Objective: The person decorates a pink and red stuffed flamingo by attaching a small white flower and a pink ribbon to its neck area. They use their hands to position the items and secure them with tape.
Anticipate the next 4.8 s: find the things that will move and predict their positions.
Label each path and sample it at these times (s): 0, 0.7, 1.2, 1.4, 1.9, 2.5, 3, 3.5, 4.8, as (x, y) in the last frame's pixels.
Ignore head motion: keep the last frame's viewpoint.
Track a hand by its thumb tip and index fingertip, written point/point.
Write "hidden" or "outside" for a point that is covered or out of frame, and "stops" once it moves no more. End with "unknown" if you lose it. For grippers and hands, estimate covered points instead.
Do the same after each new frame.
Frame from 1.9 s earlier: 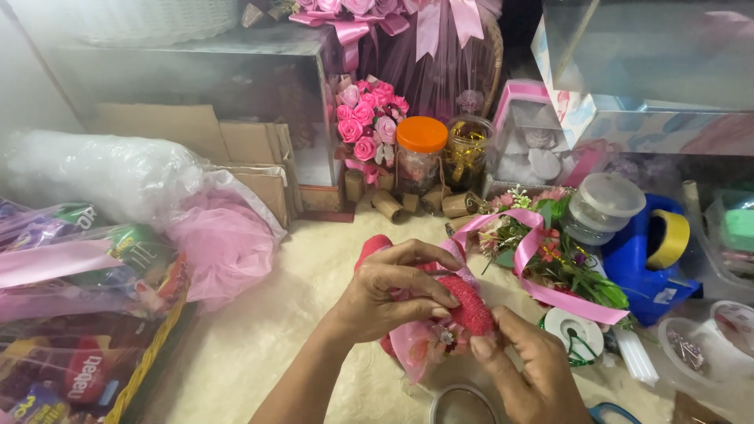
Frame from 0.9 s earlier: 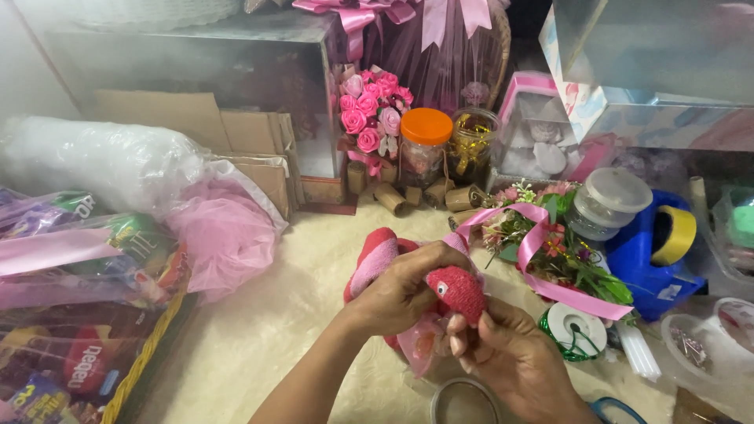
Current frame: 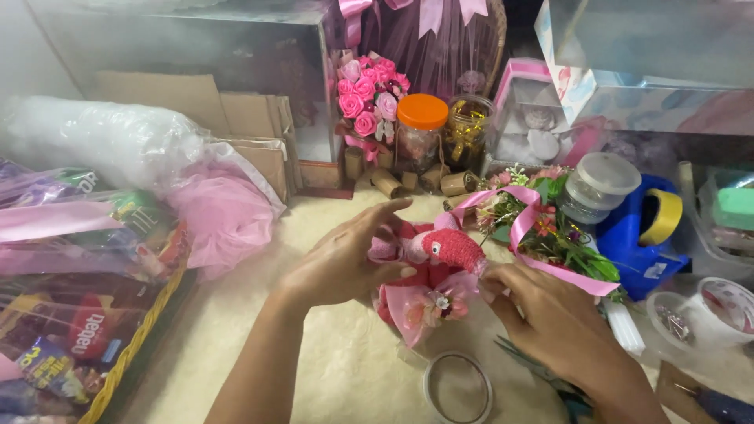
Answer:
pink and red towel flamingo with flower bow: (418, 273) (412, 269) (413, 267) (413, 267) (411, 266) (414, 263) (416, 259) (414, 258) (410, 256)
left hand: (399, 269)/(409, 203) (413, 336)/(399, 278) (403, 332)/(398, 292) (402, 333)/(398, 293) (397, 332)/(390, 294) (400, 327)/(396, 292) (442, 343)/(439, 320) (432, 314)/(448, 298) (436, 301)/(441, 287)
right hand: (494, 296)/(488, 290) (526, 345)/(524, 333) (703, 309)/(702, 297) (701, 332)/(682, 317) (677, 321)/(667, 319) (676, 317)/(676, 323) (734, 331)/(732, 322) (560, 353)/(561, 369) (464, 336)/(459, 333)

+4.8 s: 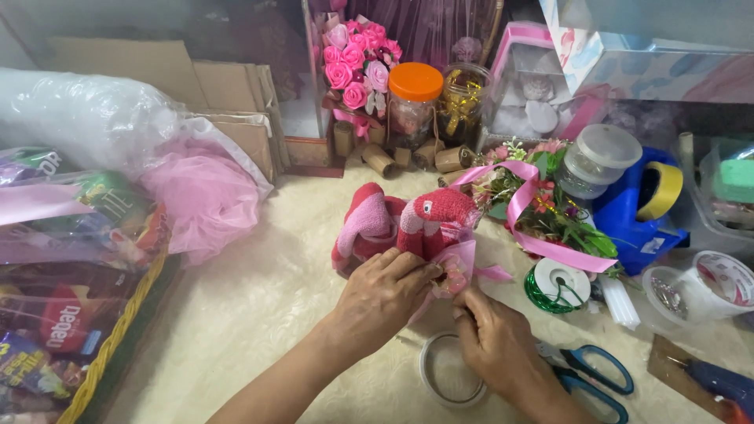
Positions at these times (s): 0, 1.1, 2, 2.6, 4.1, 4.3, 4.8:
left hand: (434, 282)/(439, 267) (434, 282)/(438, 266) (436, 281)/(438, 265) (428, 241)/(400, 186) (428, 246)/(421, 221) stops
right hand: (462, 316)/(457, 313) (465, 316)/(461, 318) (467, 316)/(458, 317) (459, 314)/(452, 311) (440, 304)/(440, 290) (433, 303)/(443, 298) (435, 304)/(436, 283)

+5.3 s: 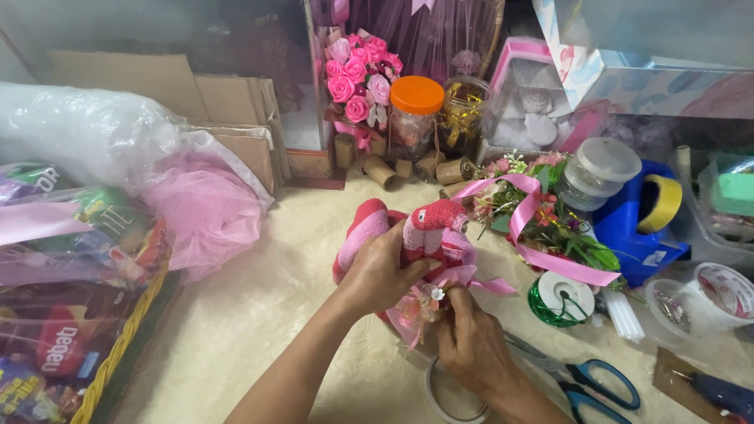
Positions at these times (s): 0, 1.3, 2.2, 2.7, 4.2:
pink and red towel flamingo with flower bow: (412, 253) (418, 261) (420, 261) (412, 259) (421, 271)
left hand: (431, 262)/(426, 242) (431, 279)/(420, 227) (401, 314)/(381, 270) (392, 324)/(378, 329) (445, 278)/(485, 238)
right hand: (444, 320)/(439, 295) (475, 302)/(489, 256) (475, 301)/(485, 267) (458, 304)/(451, 290) (473, 284)/(456, 293)

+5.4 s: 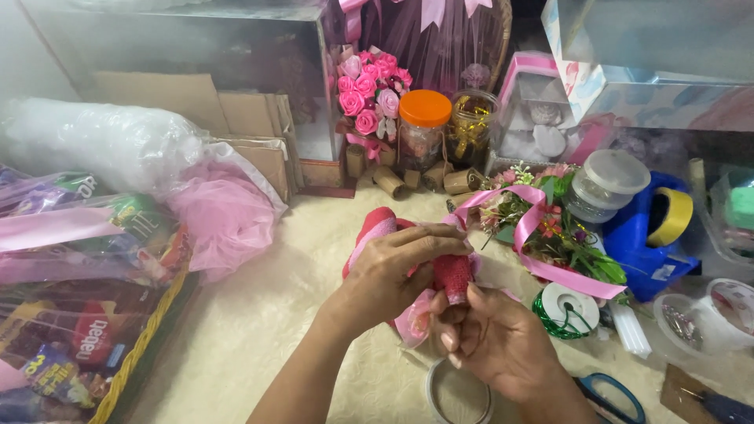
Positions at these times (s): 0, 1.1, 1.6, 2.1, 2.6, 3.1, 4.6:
pink and red towel flamingo with flower bow: (415, 273) (413, 273) (414, 275) (415, 273) (420, 270) (419, 271) (407, 255)
left hand: (437, 263)/(465, 252) (439, 265)/(469, 252) (415, 260)/(451, 238) (424, 252)/(453, 232) (425, 255)/(452, 218) (379, 238)/(383, 193) (361, 210)/(371, 198)
right hand: (469, 290)/(439, 306) (469, 289)/(449, 307) (449, 285)/(431, 287) (460, 281)/(438, 287) (500, 268)/(477, 266) (498, 266)/(487, 259) (459, 259)/(467, 220)

